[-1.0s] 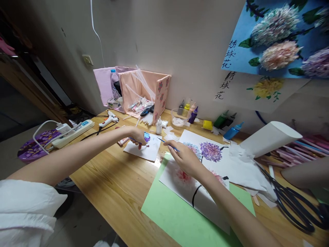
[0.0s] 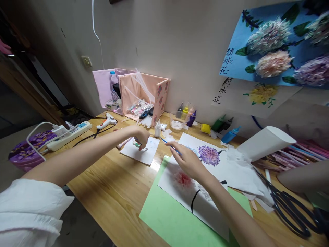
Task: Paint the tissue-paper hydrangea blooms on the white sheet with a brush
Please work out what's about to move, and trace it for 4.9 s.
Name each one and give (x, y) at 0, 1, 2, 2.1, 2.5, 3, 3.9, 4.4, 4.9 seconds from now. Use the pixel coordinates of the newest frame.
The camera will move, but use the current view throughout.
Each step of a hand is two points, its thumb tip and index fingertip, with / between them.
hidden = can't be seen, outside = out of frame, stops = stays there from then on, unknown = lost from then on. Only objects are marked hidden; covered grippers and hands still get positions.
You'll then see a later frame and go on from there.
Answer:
thin blue paintbrush: (172, 147) (177, 144) (202, 140) (202, 140) (203, 140) (201, 140) (170, 146) (168, 150) (205, 132)
left hand: (144, 149)/(143, 145) (150, 149)/(146, 148) (174, 160)/(169, 167) (175, 160)/(169, 167) (175, 160)/(169, 168) (175, 160)/(169, 168) (174, 162)/(173, 165) (174, 164)/(172, 167) (173, 162)/(170, 170)
right hand: (171, 148)/(165, 146) (178, 145)/(173, 145) (198, 131)/(200, 145) (198, 132)/(200, 146) (199, 130)/(200, 144) (197, 132)/(199, 146) (171, 146)/(167, 149) (171, 149)/(166, 150) (205, 130)/(200, 134)

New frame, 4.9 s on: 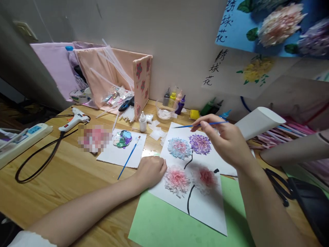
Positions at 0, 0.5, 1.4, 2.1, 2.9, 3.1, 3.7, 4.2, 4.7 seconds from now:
thin blue paintbrush: (200, 125) (198, 131) (197, 130) (254, 173) outside outside (289, 193) (275, 185) (273, 186)
white sheet with tissue-paper hydrangeas: (190, 169) (190, 169) (190, 169) (190, 168) (192, 159) (194, 168) (197, 166) stops
left hand: (164, 161)/(161, 169) (164, 160)/(159, 169) (164, 161)/(158, 169) (164, 166)/(160, 151) (174, 148)/(162, 145) (181, 146)/(170, 144) (199, 143)/(201, 144) (221, 215)/(230, 210) (217, 211)/(227, 212)
right hand: (201, 123)/(193, 127) (198, 125)/(196, 133) (197, 125)/(195, 133) (271, 165)/(256, 169) outside outside (308, 197)/(286, 191) (291, 187)/(278, 185) (287, 187)/(276, 185)

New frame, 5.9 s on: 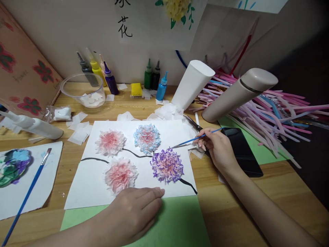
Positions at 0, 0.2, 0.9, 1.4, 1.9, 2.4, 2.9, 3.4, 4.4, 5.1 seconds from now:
thin blue paintbrush: (197, 138) (197, 138) (197, 139) (196, 138) (193, 139) (197, 144) (194, 163) (196, 161) (199, 185) (183, 194)
left hand: (156, 212)/(165, 204) (156, 211)/(164, 204) (158, 209)/(163, 205) (158, 210)/(164, 205) (157, 209)/(163, 204) (158, 213)/(162, 208) (157, 214)/(158, 211) stops
right hand: (203, 130)/(200, 136) (202, 131)/(199, 137) (203, 132)/(201, 137) (204, 131)/(201, 135) (200, 132)/(196, 137) (210, 138)/(202, 143) (201, 161)/(188, 165) (202, 159)/(189, 162) (202, 187)/(189, 190) (185, 198)/(174, 199)

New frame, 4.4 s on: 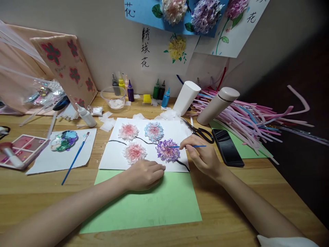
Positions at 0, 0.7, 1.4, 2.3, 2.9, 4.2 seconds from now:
thin blue paintbrush: (186, 146) (177, 153) (178, 155) (181, 159) (182, 158) (193, 156)
right hand: (188, 146)/(181, 150) (178, 156)/(172, 156) (182, 156)/(174, 158) (184, 159)/(176, 162) (187, 158)/(181, 160) (192, 158)/(190, 163)

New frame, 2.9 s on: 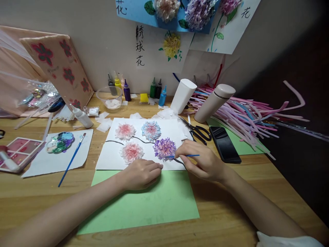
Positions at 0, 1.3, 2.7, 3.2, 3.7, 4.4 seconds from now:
thin blue paintbrush: (178, 156) (189, 154) (178, 163) (195, 141) (196, 137) (191, 140)
right hand: (182, 157)/(176, 159) (187, 156)/(185, 161) (177, 162)/(173, 165) (195, 138)/(189, 144) (199, 135)/(192, 141) (192, 139)/(186, 143)

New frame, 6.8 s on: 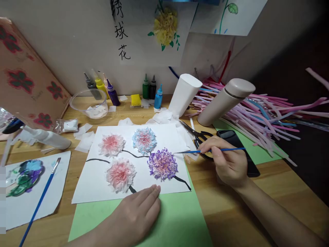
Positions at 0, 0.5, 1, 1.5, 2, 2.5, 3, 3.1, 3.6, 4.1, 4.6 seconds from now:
thin blue paintbrush: (210, 150) (201, 148) (217, 165) (190, 166) (199, 168) (219, 179) (212, 189) (213, 195) (212, 204) (183, 223) (46, 239)
white sheet with tissue-paper hydrangeas: (134, 162) (134, 162) (134, 162) (134, 162) (139, 172) (111, 166) (125, 170) (122, 169) (137, 158) stops
left hand: (152, 208)/(159, 202) (154, 210)/(160, 202) (116, 221)/(128, 198) (78, 180)/(81, 180) (78, 204)/(77, 207) outside/(81, 244) outside/(115, 246) outside/(118, 239) (157, 210)/(168, 218) (35, 230)/(40, 238) (14, 207)/outside
right hand: (209, 148)/(200, 152) (205, 146)/(196, 149) (234, 165)/(222, 163) (206, 164)/(197, 163) (218, 166)/(209, 164) (232, 172)/(234, 175) (229, 177)/(229, 182) (228, 180)/(228, 186) (231, 187)/(229, 195) (194, 231)/(181, 224) outside

